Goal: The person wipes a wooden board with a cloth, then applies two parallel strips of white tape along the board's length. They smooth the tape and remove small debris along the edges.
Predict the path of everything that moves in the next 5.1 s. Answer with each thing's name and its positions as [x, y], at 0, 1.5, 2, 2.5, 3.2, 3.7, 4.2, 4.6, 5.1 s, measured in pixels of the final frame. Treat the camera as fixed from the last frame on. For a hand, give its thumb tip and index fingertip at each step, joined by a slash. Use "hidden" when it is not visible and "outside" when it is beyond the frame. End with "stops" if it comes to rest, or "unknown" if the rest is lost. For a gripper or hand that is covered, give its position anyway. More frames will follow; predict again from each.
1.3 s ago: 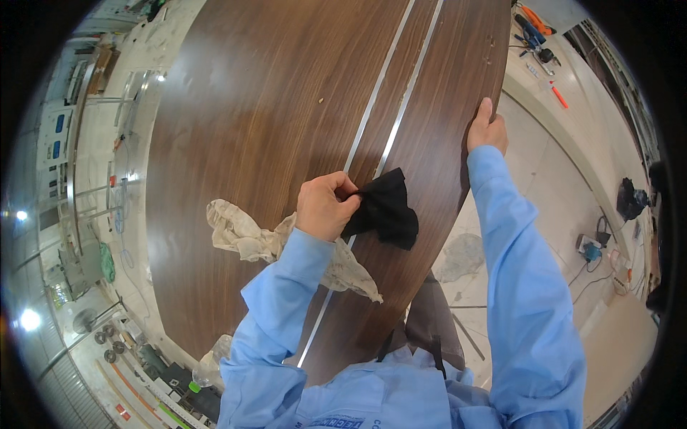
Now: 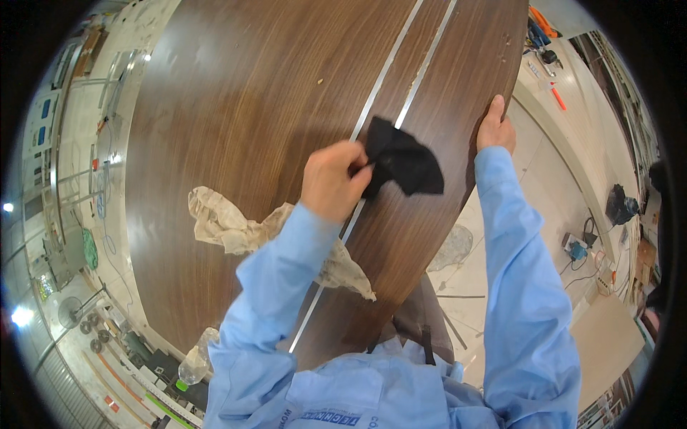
black cloth: [401, 161] [424, 111] [392, 144] [388, 145] [404, 118] outside [289, 41] [295, 36] [296, 34]
left hand: [367, 170]/[359, 165] [388, 140]/[380, 136] [369, 170]/[359, 168] [369, 168]/[358, 169] [387, 133]/[378, 134] outside [251, 28]/[260, 30] [256, 26]/[264, 24] [258, 24]/[265, 21]
right hand: [496, 96]/[494, 116] [494, 94]/[494, 117] [490, 96]/[490, 116] [482, 107]/[481, 113] [480, 111]/[479, 110] [509, 119]/[512, 109] [431, 114]/[444, 112] [432, 100]/[442, 105] [432, 102]/[444, 105]

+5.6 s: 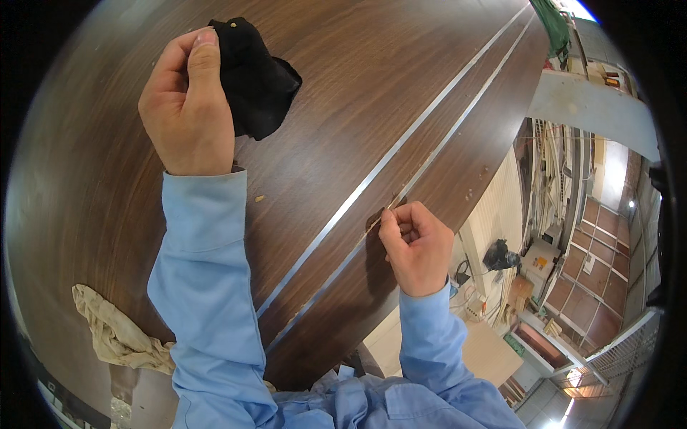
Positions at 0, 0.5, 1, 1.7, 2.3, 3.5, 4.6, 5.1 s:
black cloth: [254, 82] [255, 79] [255, 81] [252, 84] [246, 90] [243, 92] [109, 231] outside
stained beige rag: [121, 335] [121, 335] [121, 335] [121, 335] [121, 335] [121, 335] [151, 288] outside
left hand: [207, 39]/[219, 33] [208, 38]/[222, 34] [207, 37]/[223, 31] [204, 40]/[224, 40] [197, 49]/[216, 45] [195, 53]/[212, 55] [103, 255]/[90, 251] outside
right hand: [385, 219]/[390, 226] [407, 189]/[411, 198] [401, 186]/[415, 187] [416, 179]/[428, 164] [463, 138]/[463, 138] [475, 94]/[477, 98] [475, 97]/[474, 95] [465, 60]/[470, 67]

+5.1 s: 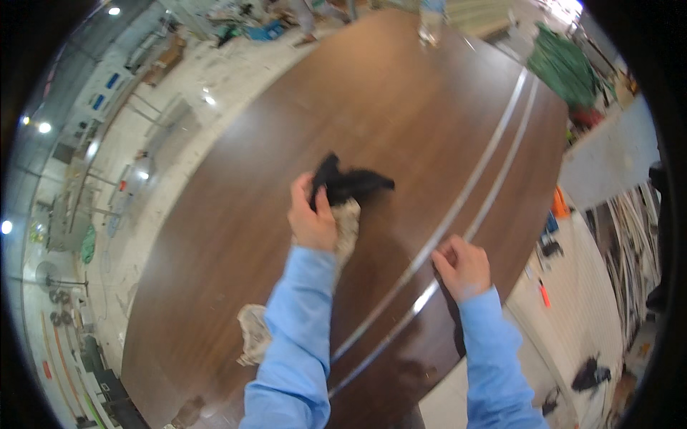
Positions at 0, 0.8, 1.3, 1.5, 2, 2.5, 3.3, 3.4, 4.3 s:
stained beige rag: [343, 236] [321, 230] [320, 232] [322, 230] [326, 228] stops
right hand: [434, 255]/[444, 258] [455, 245]/[462, 255] [458, 241]/[463, 250] [452, 244]/[457, 254] [446, 249]/[451, 260] [449, 244]/[453, 257] [453, 236]/[458, 247] [454, 235]/[459, 246] [449, 242]/[455, 253]

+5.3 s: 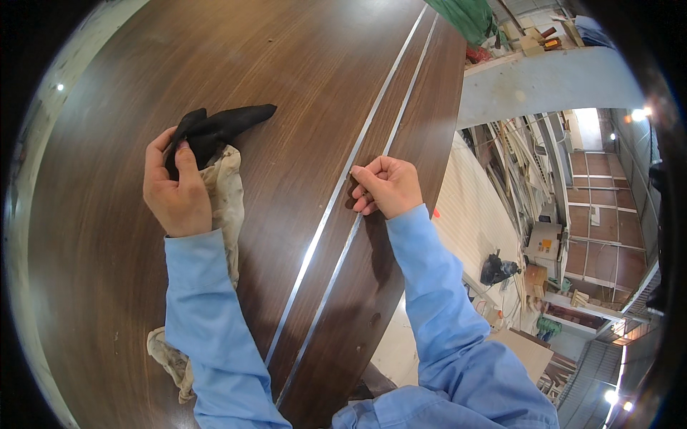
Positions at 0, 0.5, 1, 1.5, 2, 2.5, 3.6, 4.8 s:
right hand: [353, 168]/[363, 180] [347, 188]/[361, 195] [348, 176]/[358, 186] [345, 185]/[357, 193] [361, 179]/[365, 185] [332, 233]/[344, 242] [333, 229]/[339, 243] [334, 225]/[343, 238]

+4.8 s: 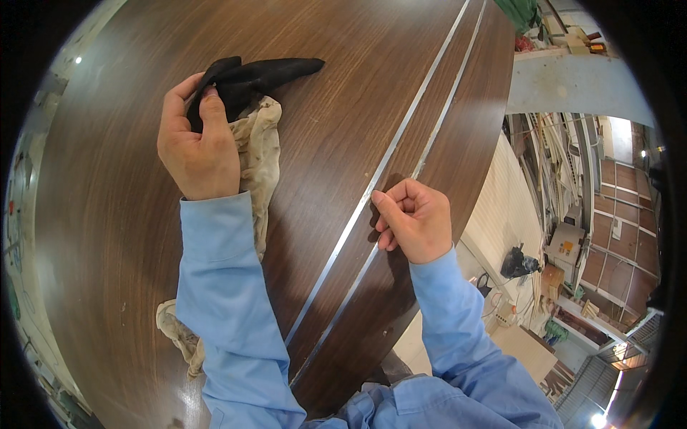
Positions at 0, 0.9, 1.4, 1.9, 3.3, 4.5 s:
right hand: [376, 198]/[384, 213] [375, 200]/[383, 215] [389, 185]/[389, 196] [408, 219]/[422, 224] [416, 182]/[424, 197] [431, 149]/[442, 154]

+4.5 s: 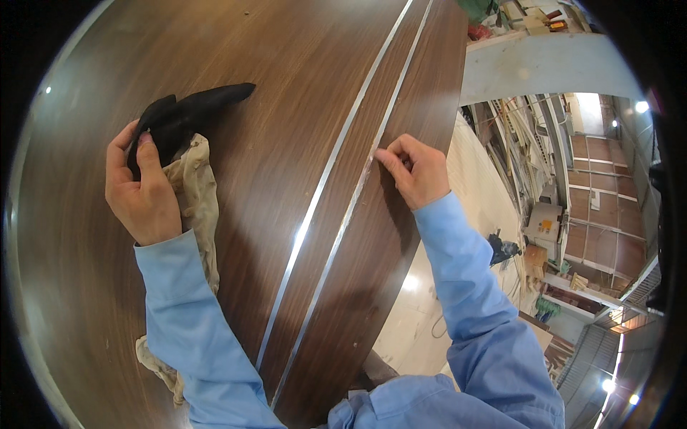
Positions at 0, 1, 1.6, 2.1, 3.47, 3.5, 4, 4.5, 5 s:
right hand: [379, 154]/[392, 158] [394, 123]/[404, 132] [395, 121]/[404, 127] [402, 102]/[412, 108] [386, 138]/[392, 151] [387, 137]/[392, 151] [364, 115]/[378, 119] [365, 100]/[382, 102] [364, 97]/[379, 98]

